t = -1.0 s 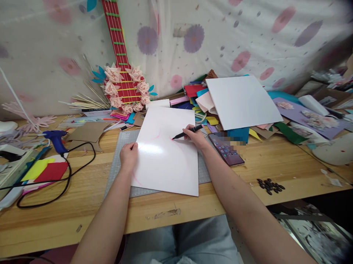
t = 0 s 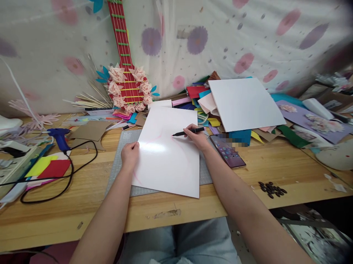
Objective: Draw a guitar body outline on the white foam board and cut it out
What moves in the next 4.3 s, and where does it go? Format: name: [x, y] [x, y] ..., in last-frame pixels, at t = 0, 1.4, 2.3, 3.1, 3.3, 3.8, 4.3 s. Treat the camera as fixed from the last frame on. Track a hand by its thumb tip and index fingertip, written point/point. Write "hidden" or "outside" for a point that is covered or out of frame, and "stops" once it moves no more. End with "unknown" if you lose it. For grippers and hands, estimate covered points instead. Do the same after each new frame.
white foam board with pink sketch: [169, 147] [169, 147] [169, 148] [160, 142] [160, 141] [157, 140] [157, 140]
black marker with pink tip: [188, 132] [188, 132] [193, 132] [182, 135] [182, 133] [178, 131] [179, 132]
left hand: [137, 144]/[140, 144] [137, 144]/[140, 144] [137, 142]/[139, 142] [133, 130]/[134, 130] [133, 129]/[134, 129] [131, 126]/[132, 128] [131, 126]/[132, 127]
right hand: [184, 129]/[186, 133] [184, 130]/[187, 133] [189, 127]/[191, 131] [177, 131]/[179, 135] [177, 130]/[181, 134] stops

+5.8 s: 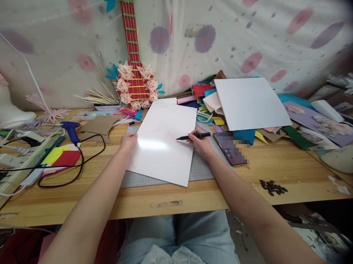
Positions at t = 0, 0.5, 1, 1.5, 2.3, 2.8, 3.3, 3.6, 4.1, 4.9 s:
black marker with pink tip: [194, 136] [193, 137] [194, 135] [186, 129] [186, 130] [188, 130] [190, 130] [190, 130] [197, 135] [194, 136]
right hand: [189, 133]/[191, 137] [189, 134]/[192, 137] [189, 132]/[192, 136] [181, 126]/[185, 129] [182, 128]/[186, 130] [183, 128]/[187, 131] [185, 129]/[189, 131] [185, 128]/[190, 131] [192, 132]/[195, 136] [189, 134]/[193, 138]

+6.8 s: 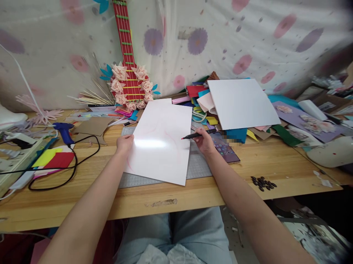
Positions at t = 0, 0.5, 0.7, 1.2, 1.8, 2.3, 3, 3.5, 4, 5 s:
white foam board with pink sketch: [161, 139] [167, 114] [159, 110] [159, 110] [151, 117] [151, 110] [153, 131] [152, 134] [156, 130] [164, 130]
black marker with pink tip: [193, 136] [225, 121] [213, 126] [211, 120] [203, 120] [204, 118] [204, 119] [214, 118] [225, 113] [208, 124]
left hand: [135, 136]/[134, 136] [127, 128]/[126, 125] [123, 128]/[122, 127] [124, 130]/[123, 127] [106, 115]/[114, 118] [108, 111]/[118, 119] [113, 129]/[118, 134] [112, 130]/[117, 137] [120, 126]/[123, 133] [128, 125]/[130, 132]
right hand: [198, 130]/[200, 134] [231, 121]/[224, 123] [215, 122]/[211, 120] [200, 115]/[202, 113] [192, 119]/[195, 113] [193, 117]/[196, 110] [198, 120]/[199, 116] [209, 113]/[206, 111] [224, 106]/[214, 105] [198, 122]/[201, 117]

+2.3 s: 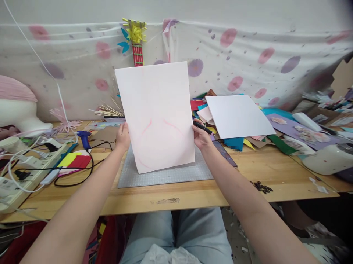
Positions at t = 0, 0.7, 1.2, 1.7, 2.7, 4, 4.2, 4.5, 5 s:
white foam board with pink sketch: [158, 120] [159, 138] [158, 141] [162, 137] [168, 137] [162, 155] [162, 153] [167, 149] [170, 149]
black marker with pink tip: [202, 128] [202, 128] [210, 128] [219, 123] [206, 132] [191, 138] [197, 136] [191, 133] [176, 140]
left hand: [126, 121]/[131, 127] [127, 135]/[130, 140] [126, 136]/[129, 143] [132, 133]/[134, 139] [139, 132]/[141, 139] [138, 146]/[139, 149] [136, 145]/[138, 148] [141, 143]/[144, 146] [145, 148]/[144, 143]
right hand: [193, 127]/[196, 121] [197, 129]/[198, 126] [206, 123]/[204, 122] [218, 118]/[210, 117] [197, 131]/[200, 127] [187, 137]/[188, 134] [192, 132]/[194, 130] [187, 129]/[184, 128] [172, 136]/[172, 140]

